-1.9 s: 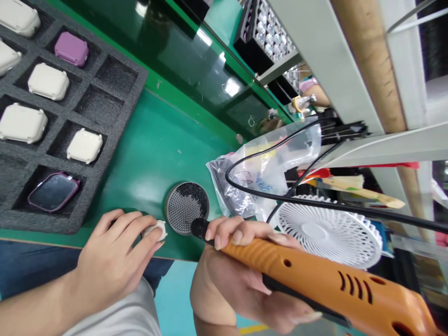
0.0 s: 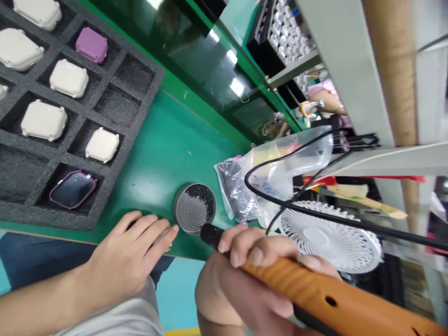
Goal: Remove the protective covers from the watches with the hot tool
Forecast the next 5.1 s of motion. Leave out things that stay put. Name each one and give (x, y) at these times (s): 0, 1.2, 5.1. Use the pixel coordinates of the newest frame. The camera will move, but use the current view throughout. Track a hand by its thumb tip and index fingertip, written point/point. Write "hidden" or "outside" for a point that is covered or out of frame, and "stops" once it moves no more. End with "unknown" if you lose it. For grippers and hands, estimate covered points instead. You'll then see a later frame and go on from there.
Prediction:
orange electric screwdriver: (315, 291) (281, 287) hidden
white smartwatch: (164, 241) (165, 234) (164, 226)
left hand: (157, 246)/(176, 231) (169, 247)/(176, 236) (171, 236)/(176, 223)
right hand: outside/(302, 257) (296, 302)/(293, 272) unknown

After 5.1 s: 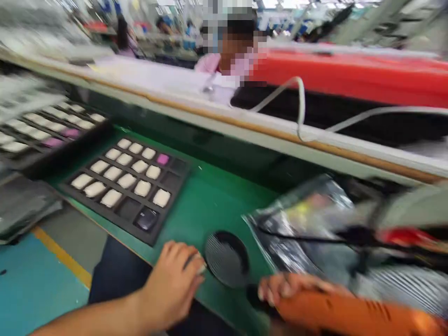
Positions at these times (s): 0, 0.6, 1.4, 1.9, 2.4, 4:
orange electric screwdriver: hidden (322, 300) (296, 279) (260, 289) (247, 280) (242, 284)
white smartwatch: (195, 264) (195, 272) (199, 277) stops
left hand: (202, 277)/(205, 263) (196, 281)/(204, 276) (191, 285)/(210, 281) (195, 289)/(208, 287) (195, 286)/(208, 285) (192, 287)/(207, 286)

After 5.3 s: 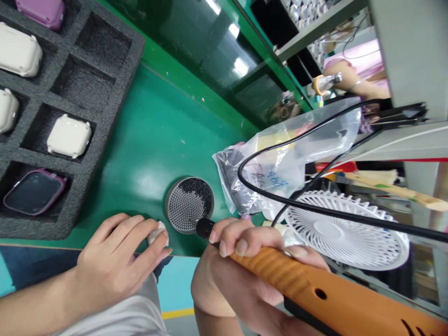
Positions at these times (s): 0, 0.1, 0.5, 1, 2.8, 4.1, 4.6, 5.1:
orange electric screwdriver: (315, 289) (315, 289) (280, 310) (233, 278) hidden outside (363, 315) (363, 319)
white smartwatch: (157, 234) (156, 234) (155, 235) (156, 235) outside outside stops
left hand: (163, 246)/(165, 235) (163, 247)/(166, 235) (162, 246)/(168, 236) (160, 245)/(166, 234) outside unknown
right hand: outside/(293, 254) outside/(293, 254) (319, 315)/(306, 313) (252, 281)/(220, 283) unknown

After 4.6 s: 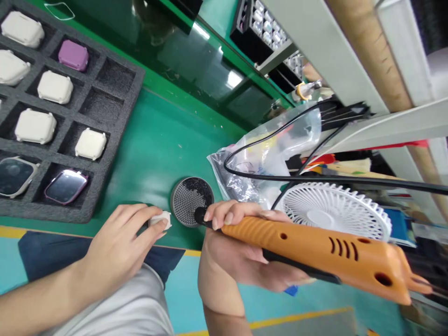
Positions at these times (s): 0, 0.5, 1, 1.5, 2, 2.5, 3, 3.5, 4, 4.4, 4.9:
orange electric screwdriver: (308, 250) (306, 251) (274, 267) (242, 250) (223, 247) (290, 243) (283, 235) (267, 251) (243, 255) (243, 256) (237, 256)
left hand: (153, 231)/(167, 221) (153, 230)/(169, 221) (160, 236)/(171, 228) (159, 236)/(169, 227) (158, 236)/(168, 229) (141, 242)/(169, 229) (164, 232)/(165, 218) (162, 236)/(172, 225) (165, 225)/(169, 221) stops
right hand: (321, 284)/(269, 217) (316, 285)/(263, 217) (278, 267)/(268, 239) (251, 257)/(237, 229) (238, 250)/(222, 225) (313, 272)/(272, 212) (304, 264)/(266, 209) (285, 253)/(273, 228) (259, 293)/(264, 238) (251, 260)/(259, 238) (234, 281)/(244, 229)

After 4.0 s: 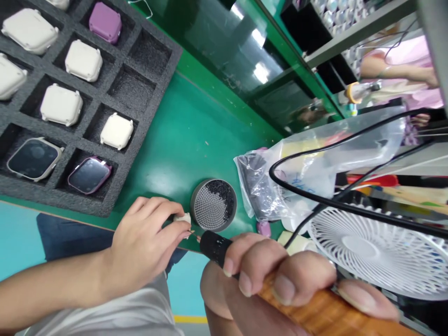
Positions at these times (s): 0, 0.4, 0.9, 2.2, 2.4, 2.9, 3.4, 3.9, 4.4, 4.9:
orange electric screwdriver: (318, 313) (316, 312) (308, 311) (284, 280) (273, 273) (306, 290) (380, 298) (370, 290) (324, 302) (297, 291)
left hand: (185, 229)/(189, 224) (185, 229)/(187, 228) (185, 229)/(186, 228) (185, 237)/(189, 229) (182, 236)/(189, 229) (183, 235)/(190, 226) (178, 234)/(190, 224) (173, 233)/(190, 226) (179, 239)/(190, 232) (178, 237)/(191, 231)
right hand: outside/(358, 299) (330, 322)/(348, 296) outside/(321, 277) (310, 305)/(305, 272) (304, 309)/(280, 276) (333, 322)/(295, 257) outside/(334, 245) outside/(330, 243) (357, 327)/(338, 283) (312, 319)/(326, 293)

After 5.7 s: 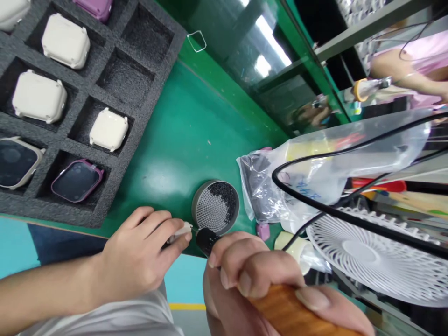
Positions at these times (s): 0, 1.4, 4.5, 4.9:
orange electric screwdriver: (287, 310) (406, 335) (378, 316) hidden

